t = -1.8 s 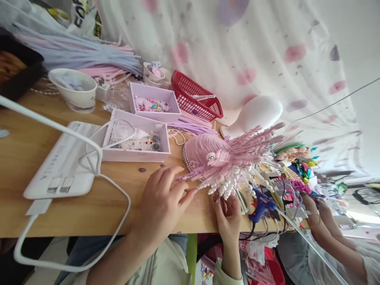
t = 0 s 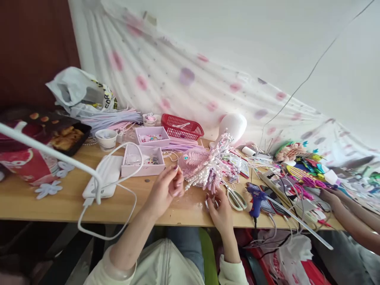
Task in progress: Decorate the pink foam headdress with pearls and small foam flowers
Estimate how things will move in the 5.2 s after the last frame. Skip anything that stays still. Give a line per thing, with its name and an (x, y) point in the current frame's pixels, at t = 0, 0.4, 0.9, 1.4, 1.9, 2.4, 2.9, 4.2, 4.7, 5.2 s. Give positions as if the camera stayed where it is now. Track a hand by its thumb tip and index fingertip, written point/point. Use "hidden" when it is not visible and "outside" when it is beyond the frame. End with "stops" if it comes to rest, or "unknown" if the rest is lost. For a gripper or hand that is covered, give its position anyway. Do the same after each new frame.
left hand: (180, 165)/(178, 174) (193, 179)/(183, 182) (229, 180)/(217, 191) (219, 190)/(222, 199) (237, 209)/(222, 204) (237, 205)/(227, 218) (238, 214)/(228, 212) (254, 228)/(243, 242) (235, 217)/(227, 204) (192, 201)/(186, 203)
right hand: (208, 197)/(210, 188) (209, 197)/(209, 189) (227, 225)/(233, 200) (233, 216)/(237, 213) (255, 222)/(251, 220) (244, 220)/(239, 216) (232, 221)/(232, 218) unknown

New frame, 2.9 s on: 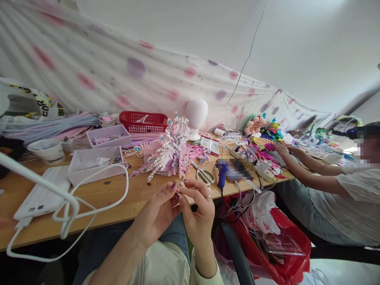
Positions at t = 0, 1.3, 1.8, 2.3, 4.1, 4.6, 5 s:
pink foam headdress with pearls: (168, 151) (168, 151) (168, 151) (168, 151) (166, 145) (163, 145) (156, 147)
left hand: (177, 185)/(175, 187) (195, 193)/(193, 209) (178, 189)/(177, 181) (147, 187)/(143, 191) (152, 167)/(159, 161) (149, 165)/(156, 161) (139, 174)/(143, 162)

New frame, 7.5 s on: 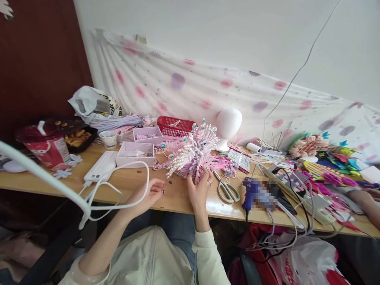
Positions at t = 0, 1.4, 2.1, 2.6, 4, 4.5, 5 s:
pink foam headdress with pearls: (193, 154) (198, 151) (200, 149) (207, 160) (218, 167) (215, 168) (208, 166)
left hand: (162, 193)/(163, 187) (158, 159)/(161, 157) (165, 153)/(170, 150) (172, 162)/(175, 162) (203, 141)/(205, 143) (190, 148)/(193, 150) (168, 170)/(179, 162)
right hand: (191, 176)/(201, 166) (205, 169)/(206, 168) (184, 171)/(184, 176) (192, 187)/(197, 189) (198, 195)/(202, 195) (201, 197)/(203, 196) (196, 199)/(198, 202)

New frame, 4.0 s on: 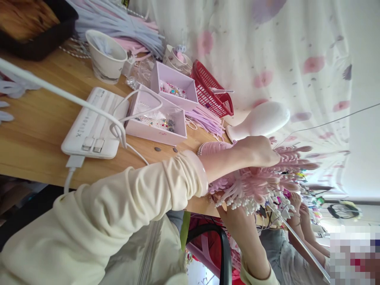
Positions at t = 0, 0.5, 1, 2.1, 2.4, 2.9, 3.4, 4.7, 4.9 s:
pink foam headdress with pearls: (246, 174) (246, 175) (247, 176) (261, 186) (255, 184) (244, 176) (243, 175) (265, 177) (269, 176)
left hand: (279, 157)/(267, 153) (263, 163)/(255, 160) (216, 176)/(229, 168) (217, 182)/(215, 180) (216, 183)/(215, 181) (219, 183)/(216, 179) (217, 179)/(217, 178) (207, 166)/(201, 160) (202, 163)/(193, 155)
right hand: (219, 198)/(218, 195) (220, 199)/(217, 195) (216, 202)/(213, 201) (231, 203)/(225, 205) (226, 201)/(221, 204) (224, 201)/(219, 200) (219, 202)/(219, 194) (197, 195)/(200, 182) (197, 195)/(200, 182)

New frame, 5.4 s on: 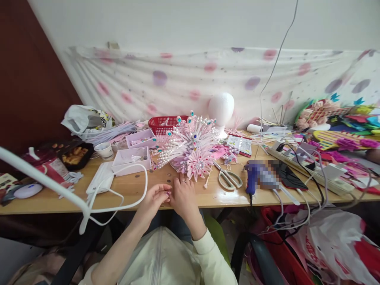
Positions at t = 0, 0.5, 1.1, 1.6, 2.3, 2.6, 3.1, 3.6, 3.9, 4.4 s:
pink foam headdress with pearls: (189, 149) (189, 149) (183, 144) (181, 146) stops
left hand: (171, 192)/(171, 189) (169, 180)/(167, 173) (172, 173)/(171, 161) (167, 186)/(167, 177) (168, 187)/(171, 184) (167, 188)/(171, 184) (167, 188)/(171, 186) stops
right hand: (171, 189)/(173, 182) (188, 179)/(184, 179) (193, 175)/(191, 165) (224, 151)/(219, 145) (209, 158)/(210, 155) (209, 158)/(211, 156) (212, 162)/(213, 162) (214, 158)/(215, 150) (207, 155)/(207, 152) (205, 157)/(206, 158)

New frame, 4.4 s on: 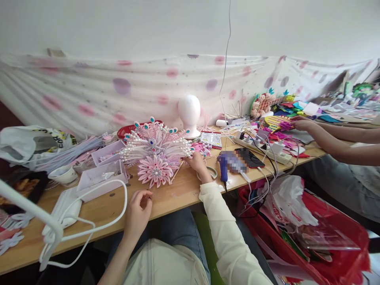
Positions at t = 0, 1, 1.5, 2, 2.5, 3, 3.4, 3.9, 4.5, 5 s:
left hand: (149, 199)/(151, 197) (149, 200)/(152, 196) (147, 200)/(151, 197) (146, 199)/(151, 197) (140, 185)/(138, 185) (142, 185)/(142, 174) (155, 186)/(140, 178) (153, 187)/(139, 179) (164, 193)/(168, 187) (166, 195)/(168, 186)
right hand: (182, 158)/(183, 158) (194, 160)/(190, 150) (189, 158)/(190, 150) (186, 160)/(188, 159) stops

